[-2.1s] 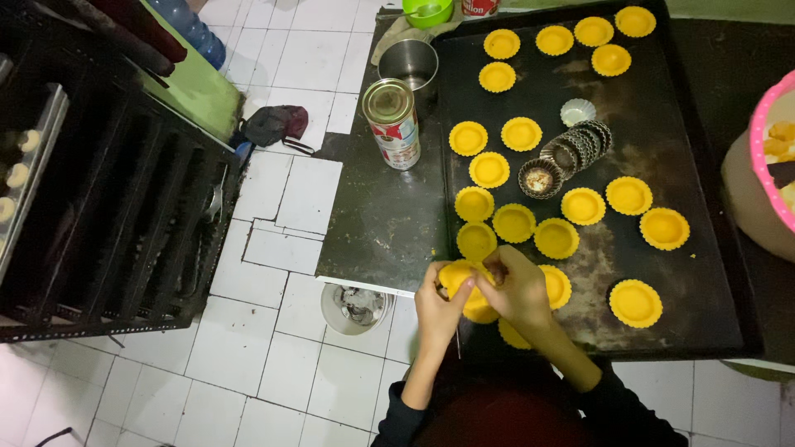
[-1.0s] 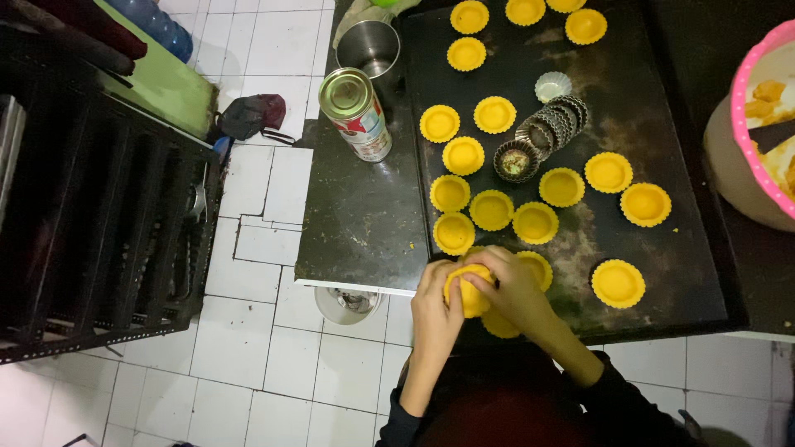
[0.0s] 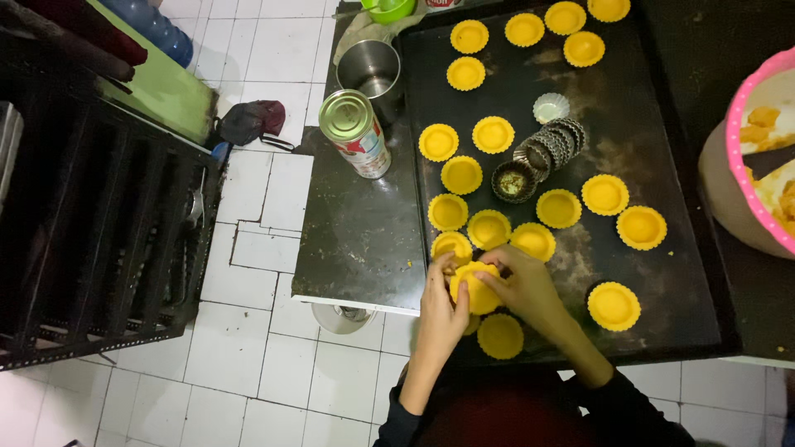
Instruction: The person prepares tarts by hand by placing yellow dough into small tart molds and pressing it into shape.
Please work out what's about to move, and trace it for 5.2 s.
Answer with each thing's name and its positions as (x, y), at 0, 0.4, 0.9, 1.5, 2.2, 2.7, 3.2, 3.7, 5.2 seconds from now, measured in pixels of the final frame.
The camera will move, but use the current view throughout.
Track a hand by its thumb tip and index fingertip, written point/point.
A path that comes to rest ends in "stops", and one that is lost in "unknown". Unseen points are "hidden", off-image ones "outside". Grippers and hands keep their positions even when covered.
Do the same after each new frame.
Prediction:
fluted tart mold lined with yellow dough: (476, 287) (486, 274) (488, 275) (493, 272) (460, 267) (468, 288) (468, 301) (447, 268) (444, 289)
lump of yellow dough: hidden hidden hidden hidden hidden (489, 246) (471, 245) (501, 251) (496, 258)
left hand: (462, 282)/(453, 252) (467, 271)/(454, 232) (469, 263)/(474, 219) (475, 273)/(468, 220) (450, 252)/(457, 244) (480, 275)/(484, 262) (477, 291)/(484, 272) (425, 243)/(443, 243) (417, 265)/(432, 269)
right hand: (475, 274)/(481, 263) (482, 262)/(487, 244) (489, 256)/(487, 241) (492, 255)/(487, 242) (472, 275)/(465, 229) (489, 268)/(467, 245) (461, 258)/(456, 254) (473, 246)/(472, 234) (479, 247)/(470, 245)

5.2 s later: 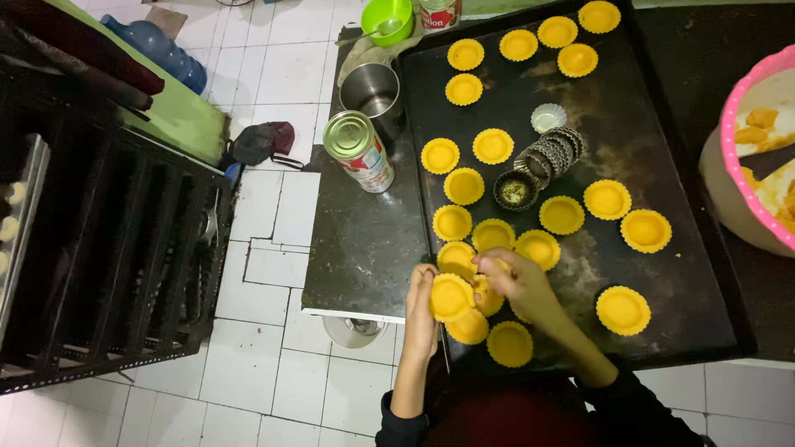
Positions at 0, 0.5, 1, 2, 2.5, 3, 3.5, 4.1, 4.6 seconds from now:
fluted tart mold lined with yellow dough: (451, 298) (455, 300) (497, 287) (636, 241) stops
fluted metal tart mold: (515, 191) (515, 191) (515, 191) (508, 190) (511, 192) (560, 258) (598, 263) (612, 260) (625, 258)
lump of yellow dough: (499, 266) (485, 271) (579, 250) outside (742, 172) (761, 180) (739, 203) outside (683, 245)
left hand: (422, 274)/(438, 278) (432, 274)/(450, 275) (505, 278)/(505, 260) (504, 185)/(503, 168) (506, 185)/(500, 181) (563, 246)/(562, 233) (603, 248)/(602, 234) (613, 242)/(615, 233) (612, 228)/(609, 225)
right hand: (482, 255)/(473, 253) (464, 267)/(462, 260) (570, 237)/(578, 247) outside (752, 183)/(729, 161) (753, 189)/(734, 175) (742, 223)/(710, 202) (774, 185)/(753, 169) (652, 251)/(642, 244)

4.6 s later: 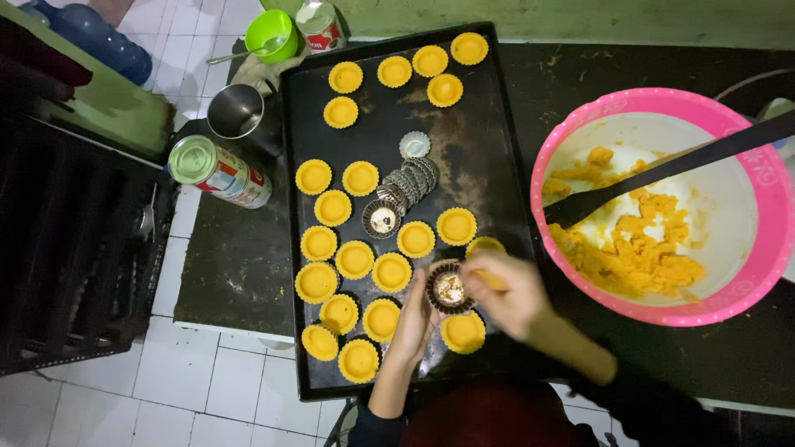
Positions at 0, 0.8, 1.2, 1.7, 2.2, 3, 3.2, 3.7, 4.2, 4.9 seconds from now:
fluted metal tart mold: (450, 288) (438, 285) (451, 279) (458, 279) (462, 278) (472, 270) (479, 266) (478, 265) (480, 269) (484, 270)
lump of yellow dough: (488, 281) (439, 287) (450, 280) (457, 278) (461, 278) (472, 269) (483, 268) hidden hidden hidden
left hand: (423, 263)/(441, 256) (433, 272)/(441, 259) (463, 274)/(455, 255) (446, 267)/(452, 255) (451, 269)/(454, 254) (438, 263)/(457, 260) (458, 277)/(462, 267) (475, 289)/(469, 264) (482, 290)/(477, 276) (482, 291)/(479, 281)
right hand: (462, 284)/(458, 277) (461, 282)/(455, 249) (448, 282)/(450, 268) (455, 275)/(456, 258) (459, 269)/(461, 262) (475, 261)/(484, 262) (480, 259)/(483, 264) (480, 267)/(470, 258) (473, 278)/(466, 267) (472, 279)/(466, 271)

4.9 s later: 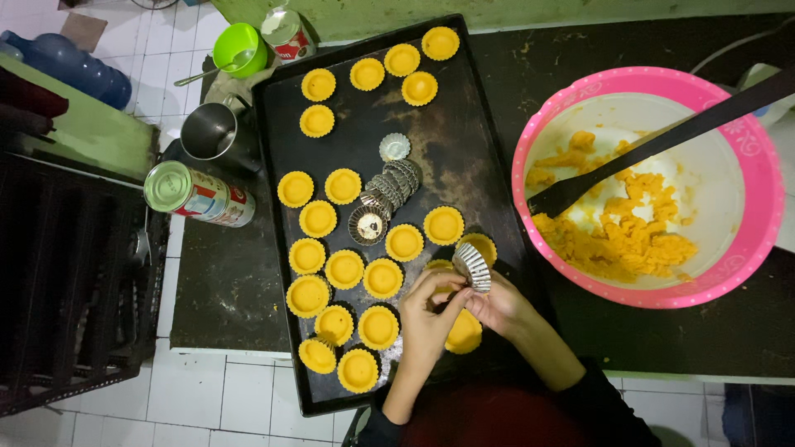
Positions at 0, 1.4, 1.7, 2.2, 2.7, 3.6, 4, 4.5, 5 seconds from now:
fluted metal tart mold: (472, 267) (486, 265) (483, 270) (493, 269) (494, 272) (461, 271) (455, 272) stops
lump of yellow dough: hidden (491, 265) (487, 269) (495, 269) (495, 272) (461, 271) (455, 272) stops
left hand: (469, 291)/(465, 282) (251, 381)/(251, 366) (344, 311)/(354, 299) (449, 284)/(440, 281) (445, 282)/(441, 280) (419, 297)/(403, 262) (442, 265)/(444, 251) (448, 265)/(440, 252) (450, 268)/(449, 252)
right hand: (462, 276)/(456, 269) (487, 253)/(484, 253) (482, 256)/(482, 255) (493, 254)/(490, 251) (496, 258)/(494, 252) (466, 261)/(467, 262) (460, 268)/(462, 256) (461, 265)/(466, 264) (458, 264)/(461, 257)

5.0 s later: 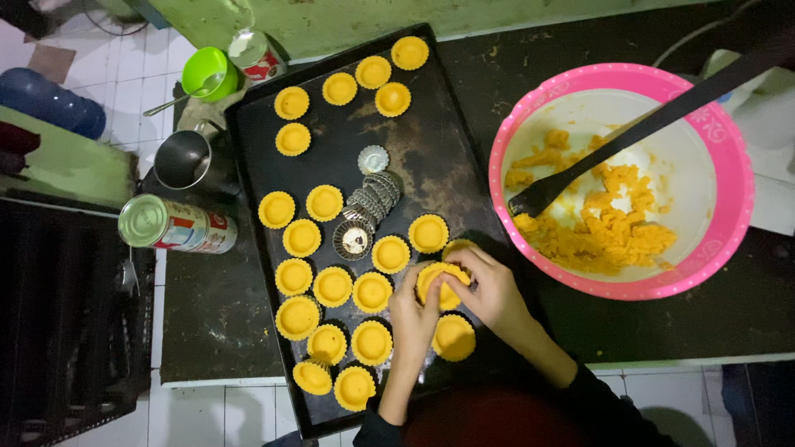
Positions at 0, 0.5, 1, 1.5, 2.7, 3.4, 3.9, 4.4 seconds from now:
fluted metal tart mold: (442, 286) (450, 289) (450, 291) (450, 295) (452, 304) (451, 339) (460, 341) (453, 319)
lump of yellow dough: (442, 286) (450, 289) (450, 291) (450, 295) (452, 304) (451, 339) (460, 341) (453, 319)
left hand: (436, 277)/(434, 262) (433, 281)/(440, 268) (438, 286)/(438, 263) (433, 289)/(429, 261) (450, 295)/(452, 273) (454, 330)/(456, 335) (462, 332)/(450, 336) (457, 317)/(458, 292)
right hand: (443, 273)/(445, 265) (444, 276)/(446, 266) (448, 274)/(448, 270) (445, 284)/(447, 274) (447, 292)/(442, 258) (451, 319)/(448, 314) (444, 323)/(446, 315) (471, 277)/(458, 269)

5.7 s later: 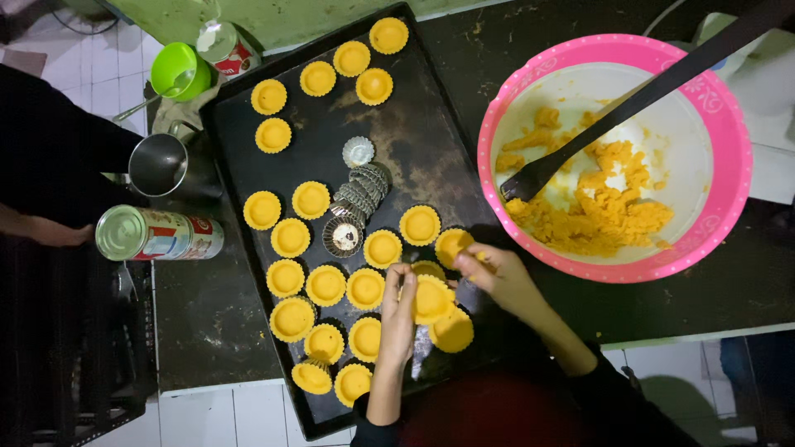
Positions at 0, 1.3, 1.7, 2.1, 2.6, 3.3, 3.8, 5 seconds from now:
fluted metal tart mold: (429, 299) (438, 291) (447, 289) (446, 300) (448, 312) (448, 316) (450, 327) (453, 318)
lump of yellow dough: (429, 299) (438, 291) (447, 289) (446, 300) (448, 312) (448, 316) (450, 327) (453, 318)
left hand: (405, 276)/(415, 278) (436, 278)/(442, 263) (417, 273)/(432, 266) (419, 271)/(446, 266) (433, 270)/(440, 258) (406, 266)/(445, 258) (418, 267)/(451, 263) (424, 273)/(459, 260)
right hand: (455, 256)/(458, 269) (474, 263)/(462, 263) (448, 277)/(455, 268) (443, 286)/(448, 274) (440, 294)/(440, 285) (440, 300)/(444, 295) (437, 313)/(441, 306) (448, 299)/(457, 299)

